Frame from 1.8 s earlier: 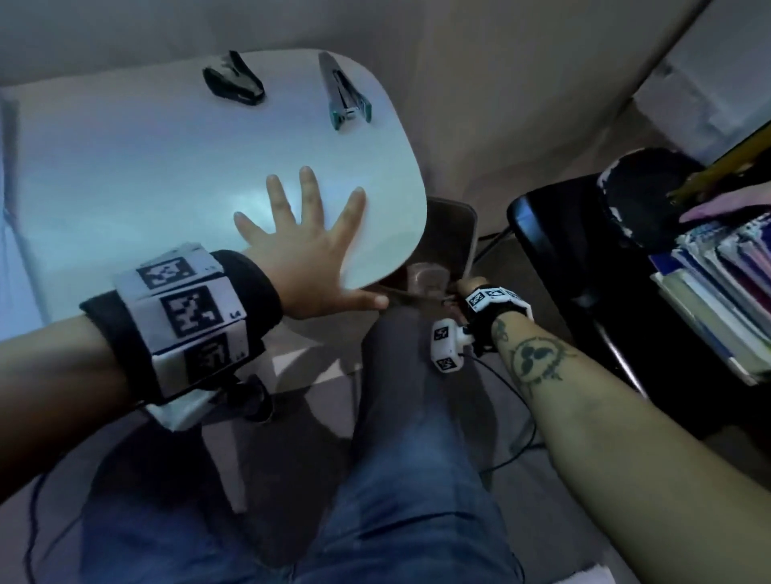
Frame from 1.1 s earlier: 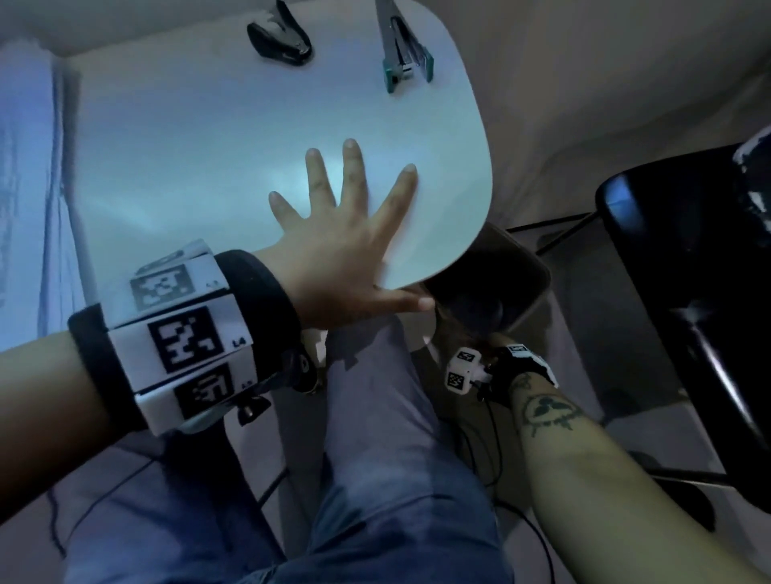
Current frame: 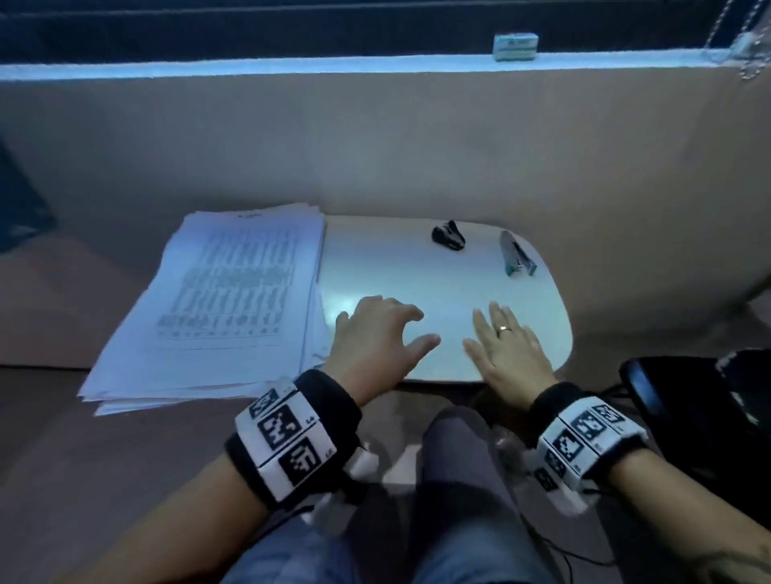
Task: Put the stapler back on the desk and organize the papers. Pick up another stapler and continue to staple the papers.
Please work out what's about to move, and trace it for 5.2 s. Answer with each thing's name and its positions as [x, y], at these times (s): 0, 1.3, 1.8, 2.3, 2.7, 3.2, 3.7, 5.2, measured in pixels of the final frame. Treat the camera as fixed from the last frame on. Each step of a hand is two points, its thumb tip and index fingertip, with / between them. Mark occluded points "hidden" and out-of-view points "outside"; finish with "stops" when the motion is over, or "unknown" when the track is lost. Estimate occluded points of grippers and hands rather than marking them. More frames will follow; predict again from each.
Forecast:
paper set headed IT LOGS: [219, 301] [270, 295] [264, 294] [377, 117] [404, 192] [402, 198] [434, 199] [392, 190]
thick paper stack with Admin sheet: [219, 311] [236, 290] [226, 289] [321, 95] [352, 138] [345, 114] [404, 130] [311, 81]
left hand: [440, 331]/[425, 309] [204, 296]/[190, 287] [196, 306]/[186, 288] [297, 172]/[291, 163] [307, 163]/[315, 166] outside outside outside
right hand: [468, 341]/[476, 308] [287, 284]/[314, 281] [298, 277]/[294, 269] [401, 168]/[415, 155] [430, 212]/[450, 180] [473, 84]/[493, 27] [453, 100]/[468, 49] [432, 52]/[461, 7]

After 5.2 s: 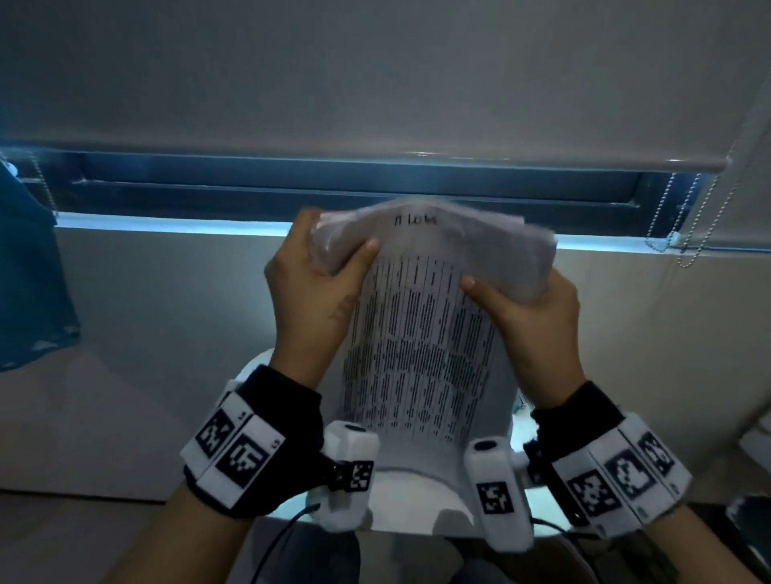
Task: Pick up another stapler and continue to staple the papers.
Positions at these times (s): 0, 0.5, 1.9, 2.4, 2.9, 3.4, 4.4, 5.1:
metal stapler with teal ends: [521, 396] [521, 396] [521, 396] [521, 396] [517, 395] [514, 393] [430, 421] [422, 422]
paper set headed IT LOGS: [419, 349] [422, 363] [397, 424] [390, 459] [390, 454] [392, 453] [396, 435] [398, 435]
thick paper stack with Admin sheet: [419, 353] [422, 366] [396, 430] [389, 466] [390, 460] [392, 459] [398, 447] [398, 447]
black staple remover: [457, 371] [457, 371] [457, 371] [457, 371] [456, 366] [473, 367] stops
left hand: [380, 232]/[349, 225] [354, 230]/[353, 211] [365, 366]/[360, 360] [343, 421]/[331, 423] [347, 416]/[342, 409] [349, 415]/[346, 407] [368, 395]/[332, 369] [371, 402]/[348, 396]
right hand: [465, 277]/[486, 256] [511, 275]/[523, 235] [464, 458]/[462, 452] [458, 481]/[479, 481] [467, 372]/[464, 377] [502, 381]/[525, 376] [421, 453]/[433, 434] [418, 450]/[431, 435]

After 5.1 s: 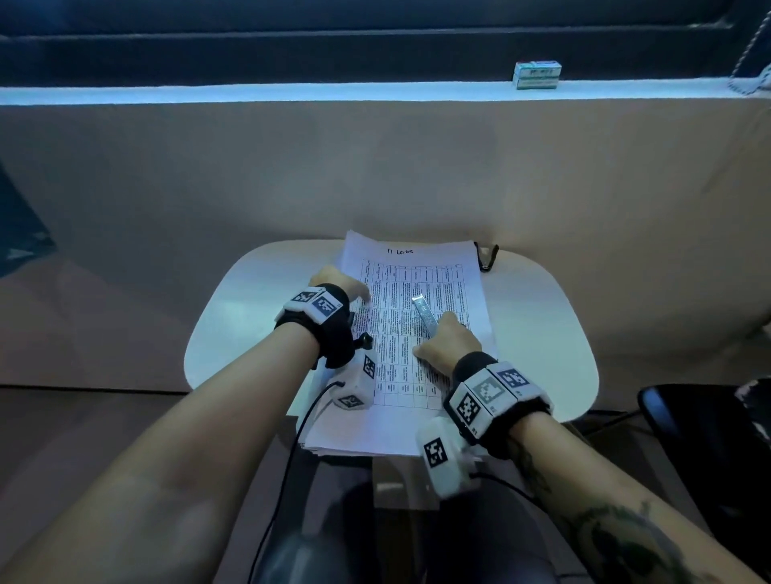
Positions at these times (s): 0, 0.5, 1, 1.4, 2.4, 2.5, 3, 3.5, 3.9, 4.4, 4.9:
metal stapler with teal ends: [425, 318] [425, 318] [426, 317] [501, 251] [529, 199] [599, 167] outside outside outside outside outside
paper set headed IT LOGS: [401, 331] [404, 327] [402, 328] [416, 285] [422, 212] [421, 207] [422, 191] [438, 210] [431, 207] [435, 202] [444, 225]
left hand: [370, 299]/[345, 294] [372, 278]/[357, 285] [383, 286]/[365, 293] [382, 243]/[378, 244] [309, 61]/[315, 74] [301, 45]/[314, 74] [358, 36]/[360, 45] [396, 57]/[404, 86] [385, 93]/[398, 113] [404, 80]/[414, 102] [326, 48]/[346, 58]
right hand: [422, 346]/[436, 330] [420, 346]/[433, 335] [421, 344]/[435, 334] [470, 259]/[482, 270] [493, 204]/[503, 214] [533, 158]/[553, 160] outside outside outside outside outside

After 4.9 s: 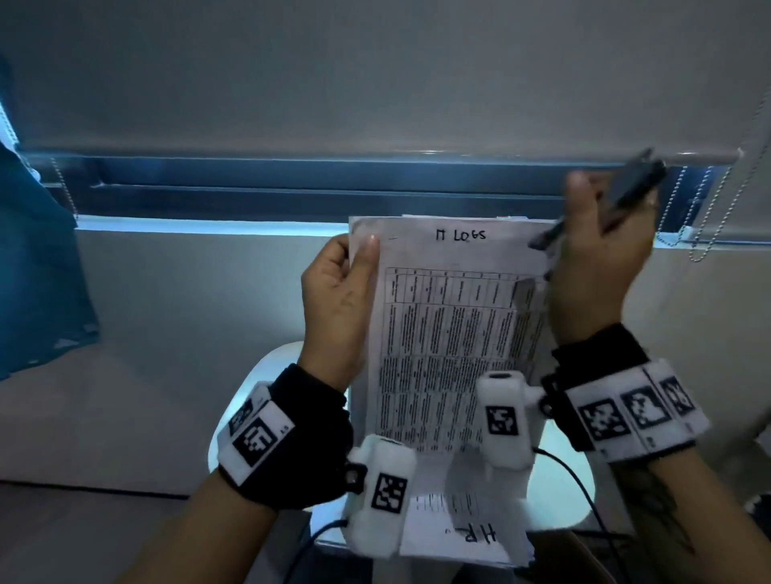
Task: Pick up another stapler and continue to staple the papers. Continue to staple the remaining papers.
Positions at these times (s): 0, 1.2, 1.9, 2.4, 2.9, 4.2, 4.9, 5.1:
metal stapler with teal ends: [608, 202] [491, 405] [498, 414] [492, 417] [528, 423] [524, 431] stops
paper set headed IT LOGS: [448, 349] [321, 446] [268, 427] [253, 420] stops
paper set headed H.R.: [458, 515] [458, 515] [458, 515] [410, 431] [464, 432] [498, 442] [510, 447] [513, 445]
left hand: [374, 238]/[386, 244] [257, 427]/[261, 431] [217, 395]/[211, 388] [368, 432]/[341, 431] [410, 451]/[385, 438] [419, 390]/[399, 387] [419, 382]/[385, 367] [427, 386]/[410, 388]
right hand: [576, 160]/[587, 176] [478, 422]/[487, 424] [481, 434]/[496, 428] [469, 436]/[485, 436] [509, 442]/[527, 438] [500, 452]/[520, 428] stops

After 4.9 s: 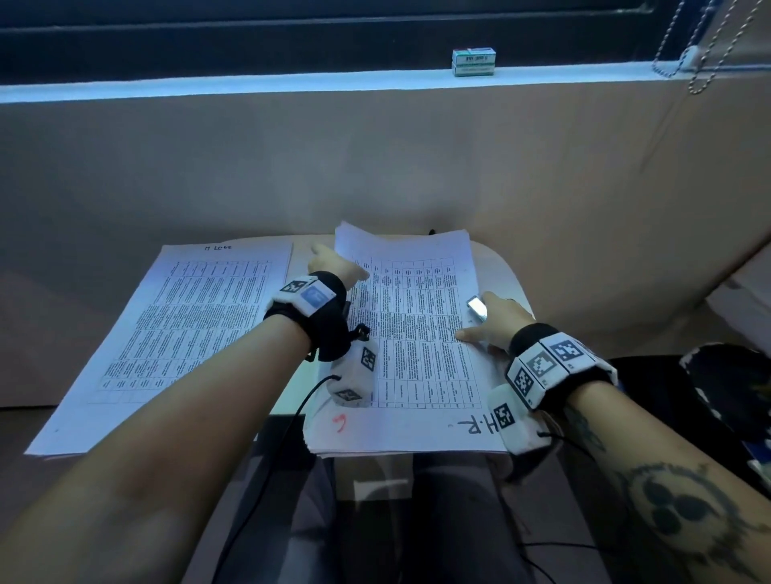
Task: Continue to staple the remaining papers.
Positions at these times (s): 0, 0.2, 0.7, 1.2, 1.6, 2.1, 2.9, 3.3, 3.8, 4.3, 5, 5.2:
metal stapler with teal ends: [479, 312] [480, 312] [519, 228] [577, 146] [541, 216] [563, 179] [518, 305] [600, 18] outside [586, 210] [588, 241] [600, 245]
paper set headed H.R.: [410, 335] [410, 331] [408, 272] [405, 142] [391, 188] [309, 45] [325, 238] [432, 171] [415, 183] hidden [445, 219] [465, 225]
left hand: [366, 271]/[327, 259] [373, 275]/[357, 279] [364, 229]/[373, 217] [340, 130]/[355, 121] [340, 172]/[348, 170] [238, 39]/[241, 27] [293, 257]/[307, 253] [274, 211]/[212, 129] [327, 15]/[338, 3] [390, 123]/[378, 131] [335, 6]/[338, 21] [383, 16]/outside
right hand: [452, 334]/[475, 306] [452, 334]/[475, 309] [479, 227]/[494, 233] [529, 133]/[540, 124] [505, 212]/[521, 211] [509, 170]/[527, 149] [487, 267]/[501, 271] [552, 64]/[562, 50] outside [551, 182]/[568, 202] [557, 219]/[583, 246] [565, 223]/[584, 239]

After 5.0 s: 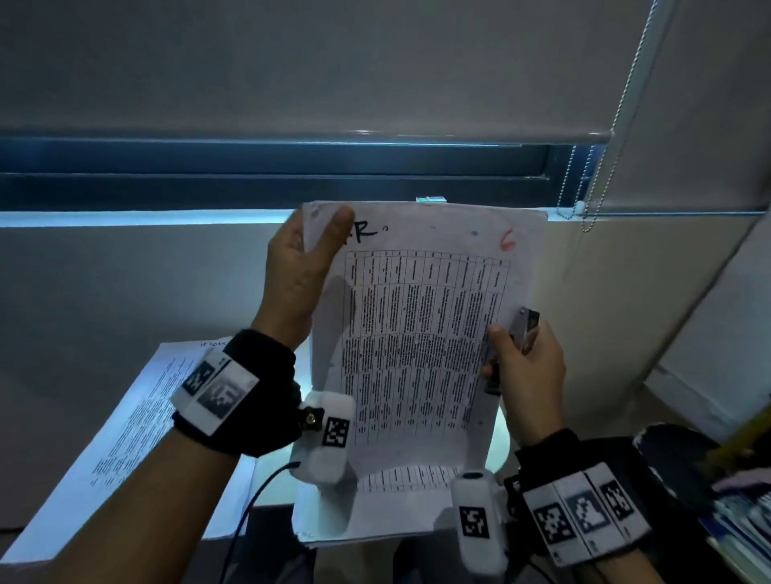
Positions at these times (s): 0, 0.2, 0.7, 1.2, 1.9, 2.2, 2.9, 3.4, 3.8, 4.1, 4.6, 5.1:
metal stapler with teal ends: [517, 340] [526, 342] [533, 334] [490, 151] [446, 171] [453, 167] [524, 343] [527, 321] [366, 390] [263, 426] [268, 418] [272, 399]
paper set headed H.R.: [416, 343] [421, 344] [423, 342] [407, 338] [405, 333] [408, 328] [419, 344] [417, 306] [269, 363] [187, 431] [196, 423] [204, 419]
left hand: [348, 210]/[346, 210] [374, 209]/[370, 177] [361, 221]/[352, 231] [386, 234]/[379, 251] [401, 239]/[409, 253] [407, 237]/[401, 260] [339, 205]/[341, 205] [334, 330]/[341, 319] [197, 351]/[211, 348] [129, 413]/[118, 422] [126, 427]/[118, 419] [148, 428]/[134, 429]
right hand: [495, 323]/[513, 343] [501, 327]/[515, 338] [514, 317]/[523, 339] [482, 108]/[468, 124] [410, 150]/[426, 183] [415, 140]/[434, 183] [499, 323]/[501, 328] [492, 307]/[507, 326] [353, 400]/[353, 395] [256, 435]/[256, 429] [261, 428]/[259, 428] [273, 413]/[270, 413]

